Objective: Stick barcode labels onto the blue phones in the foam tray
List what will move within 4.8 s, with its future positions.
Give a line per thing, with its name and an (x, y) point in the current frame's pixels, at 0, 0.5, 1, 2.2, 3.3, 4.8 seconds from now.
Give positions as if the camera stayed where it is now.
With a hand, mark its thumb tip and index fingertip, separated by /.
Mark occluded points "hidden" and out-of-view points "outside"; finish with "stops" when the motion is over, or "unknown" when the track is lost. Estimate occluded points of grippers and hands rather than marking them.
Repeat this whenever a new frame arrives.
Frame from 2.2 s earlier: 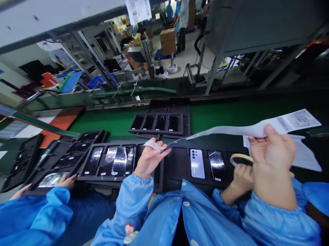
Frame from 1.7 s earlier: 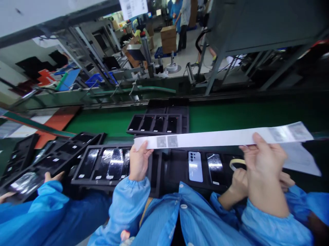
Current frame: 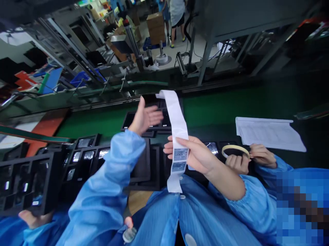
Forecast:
white barcode label strip: (178, 126) (177, 141) (181, 145) (177, 151) (157, 159) (145, 163)
left hand: (141, 98)/(159, 109) (179, 160)/(183, 165) (183, 163)/(187, 165) (180, 163)/(186, 166) (147, 132)/(156, 130) (130, 143)/(141, 142)
right hand: (176, 140)/(169, 140) (176, 135)/(169, 139) (182, 139)/(181, 149) (180, 145)/(181, 154) (172, 183)/(183, 189) (176, 184)/(172, 174)

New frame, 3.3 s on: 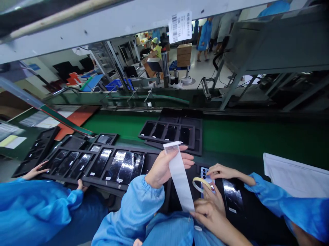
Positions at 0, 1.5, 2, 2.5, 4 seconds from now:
white barcode label strip: (180, 178) (173, 180) (180, 200) (185, 217) (167, 196)
left hand: (178, 148)/(187, 148) (160, 154)/(171, 156) unknown
right hand: (190, 211)/(201, 224) (191, 214)/(187, 200) (202, 215)/(198, 206) (199, 231)/(194, 224) (197, 223)/(193, 220)

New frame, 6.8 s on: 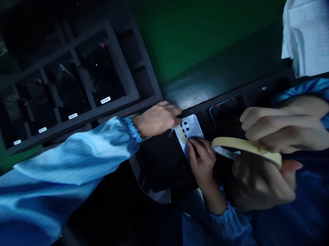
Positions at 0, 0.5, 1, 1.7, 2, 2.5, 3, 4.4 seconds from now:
white barcode label strip: (144, 186) (143, 179) (142, 167) (149, 172) (144, 173) (144, 182) (145, 184) (149, 183)
left hand: (175, 123)/(179, 124) (181, 119)/(183, 125) (179, 123)/(179, 126) (176, 137)/(184, 143) (179, 123)/(181, 124) (179, 122)/(189, 118) (183, 123)/(189, 122) (179, 123)/(184, 120)

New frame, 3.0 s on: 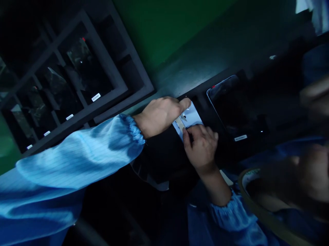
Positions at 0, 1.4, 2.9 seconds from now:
white barcode label strip: (141, 176) (145, 175) (105, 213)
left hand: (176, 110)/(183, 109) (172, 111)/(179, 108) (273, 142)/(255, 111)
right hand: (185, 129)/(188, 135) (213, 151)/(212, 142) (170, 77)/(176, 94)

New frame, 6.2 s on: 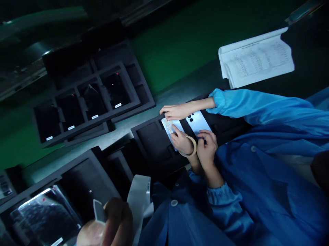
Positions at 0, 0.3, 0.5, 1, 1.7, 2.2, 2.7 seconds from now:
white barcode label strip: (138, 205) (137, 215) (132, 192) (134, 189) (137, 194) (139, 191) (143, 187)
left hand: (127, 200)/(120, 232) (110, 204)/(105, 220) (115, 170)/(116, 169) (118, 165)/(120, 167) (122, 165)/(124, 167) (122, 161)/(126, 164) (123, 159)/(128, 164)
right hand: (203, 138)/(198, 136) (200, 158)/(195, 156) (194, 180)/(188, 178) (186, 186)/(180, 184) (189, 202)/(184, 200) (200, 221)/(192, 217) (205, 232)/(199, 234)

